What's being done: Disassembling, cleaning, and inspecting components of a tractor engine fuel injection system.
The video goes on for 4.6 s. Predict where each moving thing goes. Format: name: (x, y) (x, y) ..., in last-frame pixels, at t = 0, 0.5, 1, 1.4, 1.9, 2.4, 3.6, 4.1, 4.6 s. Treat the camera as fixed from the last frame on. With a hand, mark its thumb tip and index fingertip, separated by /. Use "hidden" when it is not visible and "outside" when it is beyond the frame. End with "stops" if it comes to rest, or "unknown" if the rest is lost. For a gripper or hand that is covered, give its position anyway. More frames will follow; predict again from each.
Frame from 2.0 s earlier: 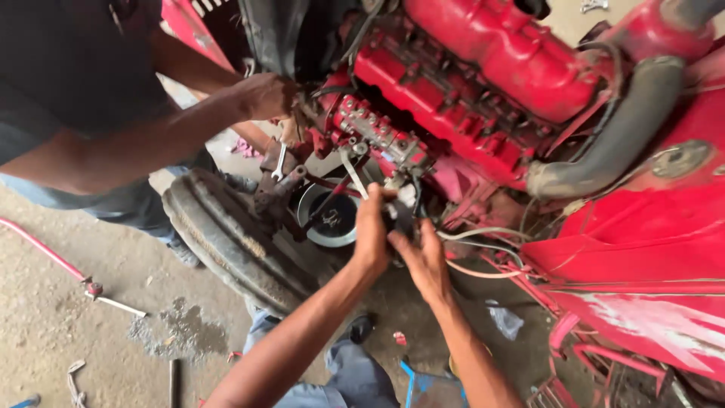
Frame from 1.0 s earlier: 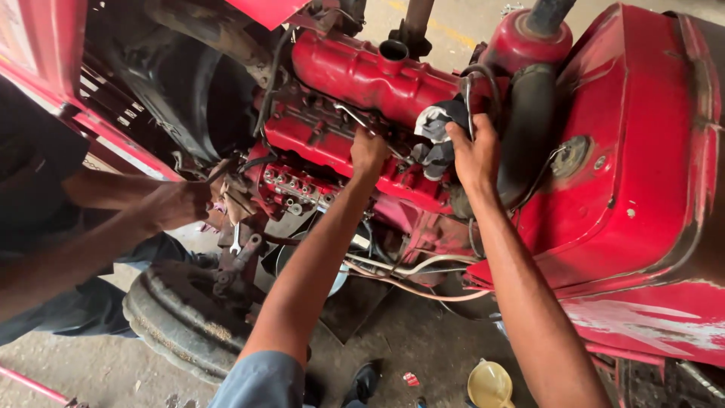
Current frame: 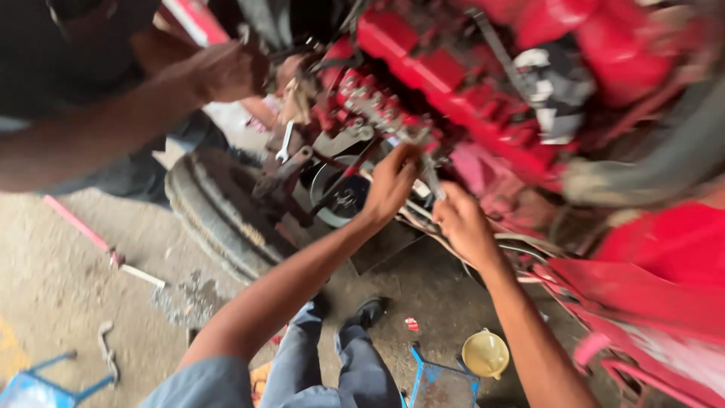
small steel open-ended spanner: (434, 181) (393, 162) (396, 155) (399, 154) (394, 165) (384, 151) (371, 139) (378, 143) (382, 143)
left hand: (412, 161)/(419, 151) (381, 147)/(386, 147) (385, 139)/(387, 136) (385, 138)/(386, 137) (385, 150)/(388, 153) (377, 141)/(383, 141) (370, 138)/(375, 138) (375, 138)/(380, 137) (381, 139)/(383, 136)
right hand: (440, 199)/(434, 197) (391, 168)/(390, 157) (398, 160)/(397, 147) (399, 159)/(401, 152) (394, 171)/(396, 170) (390, 155)/(380, 158) (379, 150)/(372, 146) (389, 150)/(386, 154) (397, 151)/(394, 157)

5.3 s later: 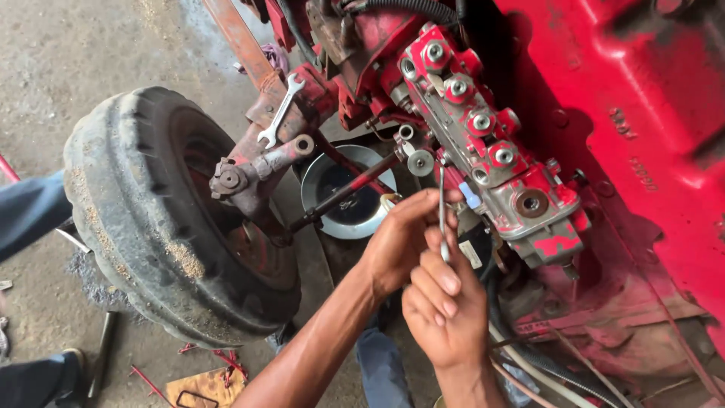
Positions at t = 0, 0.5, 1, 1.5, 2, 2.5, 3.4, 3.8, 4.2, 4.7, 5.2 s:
small steel open-ended spanner: (442, 212) (439, 185) (441, 184) (444, 181) (436, 183) (439, 188) (435, 179) (431, 187) (407, 220) (395, 208) (446, 213)
left hand: (434, 196)/(456, 198) (429, 183)/(446, 187) (433, 183)/(445, 185) (432, 187)/(442, 187) (430, 182)/(438, 165) (396, 163)/(430, 173) (397, 141)/(435, 164) (413, 158)/(433, 185) (397, 203)/(400, 206) (381, 190)/(388, 190) (436, 175)/(444, 182)
right hand: (455, 243)/(440, 243) (453, 202)/(438, 198) (460, 197)/(446, 198) (465, 200)/(453, 186) (447, 183)/(439, 166) (456, 208)/(427, 178) (468, 203)/(430, 181) (454, 199)/(433, 182) (425, 244)/(395, 240) (395, 229)/(390, 221) (461, 225)/(434, 218)

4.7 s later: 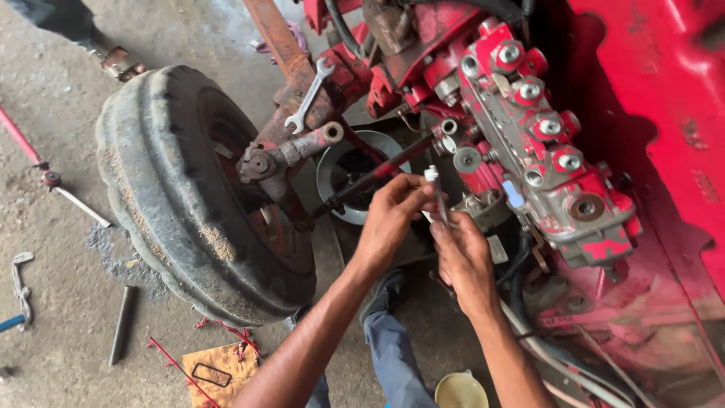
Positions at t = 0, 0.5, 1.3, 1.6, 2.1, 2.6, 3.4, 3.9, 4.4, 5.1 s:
small steel open-ended spanner: (439, 206) (494, 215) (488, 188) (479, 162) (487, 159) (495, 159) (492, 182) (496, 189) (482, 176) (466, 222)
left hand: (427, 188)/(432, 187) (485, 176)/(492, 183) (469, 175)/(480, 178) (464, 191)/(439, 144) (500, 192)/(490, 186) (523, 170)/(510, 153) (465, 188)/(483, 172) (476, 182)/(476, 152) (470, 182)/(467, 149) (463, 185)/(464, 145)
right hand: (438, 227)/(431, 218) (510, 228)/(482, 219) (504, 190)/(482, 183) (493, 155)/(471, 148) (506, 155)/(490, 147) (512, 158)/(500, 144) (525, 206)/(509, 175) (530, 214)/(509, 183) (504, 172)/(475, 151) (463, 239)/(426, 236)

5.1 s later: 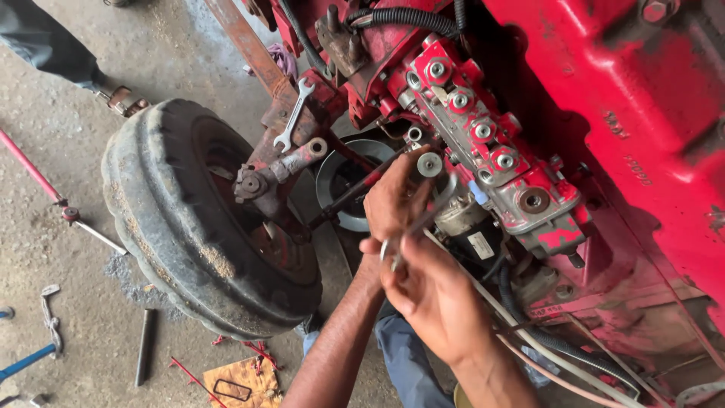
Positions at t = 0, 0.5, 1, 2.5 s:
small steel open-ended spanner: (423, 220) (441, 222) (454, 210) (457, 193)
left hand: (428, 184)/(424, 146) (434, 176)/(425, 145) (444, 196)/(432, 147) (453, 184)/(438, 148)
right hand: (420, 236)/(387, 237) (442, 236)/(435, 253) (460, 221)/(455, 236) (466, 207)/(449, 202)

